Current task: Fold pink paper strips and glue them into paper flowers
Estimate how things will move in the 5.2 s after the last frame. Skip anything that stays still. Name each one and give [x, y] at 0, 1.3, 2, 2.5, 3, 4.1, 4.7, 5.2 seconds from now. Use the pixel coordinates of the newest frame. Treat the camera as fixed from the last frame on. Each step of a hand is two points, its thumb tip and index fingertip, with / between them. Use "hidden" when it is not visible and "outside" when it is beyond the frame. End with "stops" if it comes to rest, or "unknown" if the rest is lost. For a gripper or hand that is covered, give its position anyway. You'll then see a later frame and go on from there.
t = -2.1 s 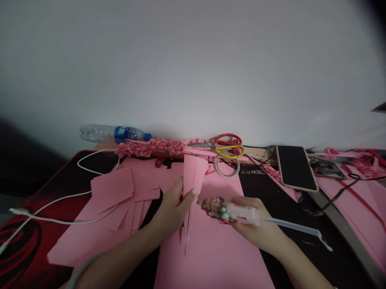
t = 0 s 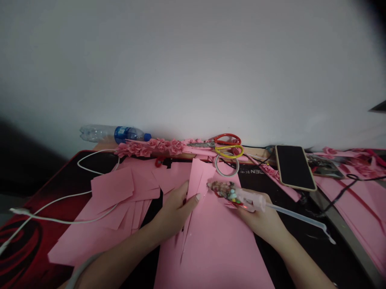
pale pink hot glue gun: [239, 197] hidden [258, 179] [265, 187] stops
folded pink paper strip: [195, 193] [195, 191] [204, 199] [206, 204] [195, 203] [195, 203] [202, 203] [200, 194]
left hand: [201, 193]/[206, 185] [200, 192]/[205, 186] [198, 205]/[187, 211] [195, 205]/[187, 211] unknown

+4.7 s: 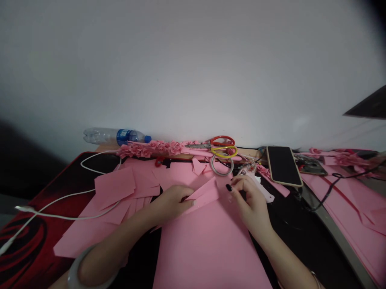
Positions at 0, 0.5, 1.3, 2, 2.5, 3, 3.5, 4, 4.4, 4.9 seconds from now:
folded pink paper strip: [199, 197] [197, 190] [200, 195] [198, 196] [199, 192] [201, 197] [201, 199] [200, 195] stops
left hand: [192, 201]/[182, 202] [192, 197]/[190, 203] [189, 201]/[193, 201] [186, 206]/[196, 202] [186, 191]/[187, 193] unknown
right hand: [232, 185]/[234, 198] [257, 176]/[258, 188] [218, 212]/[203, 198] [207, 203]/[199, 197] [214, 195]/[210, 195] [210, 194]/[209, 200] [207, 196]/[205, 203] [218, 195]/[212, 200] [220, 195]/[212, 200] [222, 196]/[215, 198]

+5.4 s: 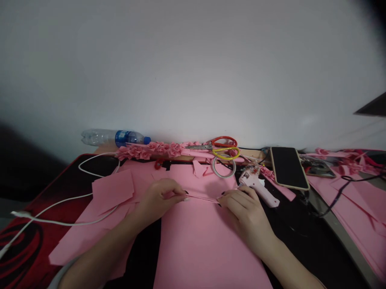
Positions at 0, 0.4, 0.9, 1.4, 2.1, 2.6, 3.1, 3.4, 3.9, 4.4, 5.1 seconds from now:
folded pink paper strip: [201, 198] [201, 198] [202, 202] [202, 203] [203, 207] [201, 205] [202, 199] [203, 197] [204, 200] [203, 210] [203, 208]
left hand: [186, 194]/[184, 198] [186, 195]/[184, 200] [190, 198]/[186, 207] [192, 198]/[189, 209] [197, 203]/[200, 208] [195, 200]/[196, 208] [192, 196]/[192, 202] [190, 195]/[192, 198] [190, 196]/[194, 200] [197, 205]/[198, 213] [201, 208]/[202, 203]
right hand: [226, 201]/[219, 204] [228, 201]/[219, 204] [223, 204]/[216, 206] [221, 204]/[214, 206] [210, 205]/[204, 210] [208, 203]/[203, 205] [215, 200]/[213, 200] [220, 199]/[216, 200] [220, 201]/[218, 203] [212, 211]/[205, 216] [213, 210]/[210, 212]

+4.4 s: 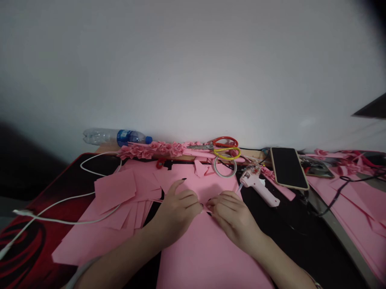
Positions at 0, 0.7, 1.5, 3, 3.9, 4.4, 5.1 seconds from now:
pale pink hot glue gun: [258, 185] [258, 185] [254, 181] [230, 198] stops
folded pink paper strip: [205, 209] [205, 208] [187, 174] [194, 190] stops
left hand: [199, 204]/[200, 212] [204, 208]/[204, 202] [183, 181]/[182, 190] [199, 199]/[196, 204] stops
right hand: [214, 210]/[208, 215] [215, 209]/[212, 212] [253, 188]/[260, 171] [231, 208]/[232, 212] [228, 209]/[232, 214] stops

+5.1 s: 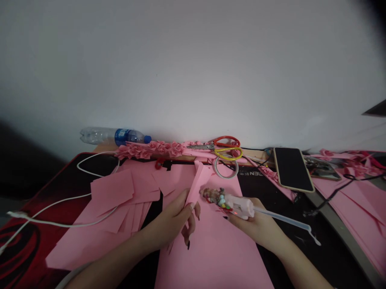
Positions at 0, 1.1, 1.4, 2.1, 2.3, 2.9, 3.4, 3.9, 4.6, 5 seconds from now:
pale pink hot glue gun: [230, 202] [230, 201] [231, 201] [229, 201] [230, 202] [234, 199] [235, 198] stops

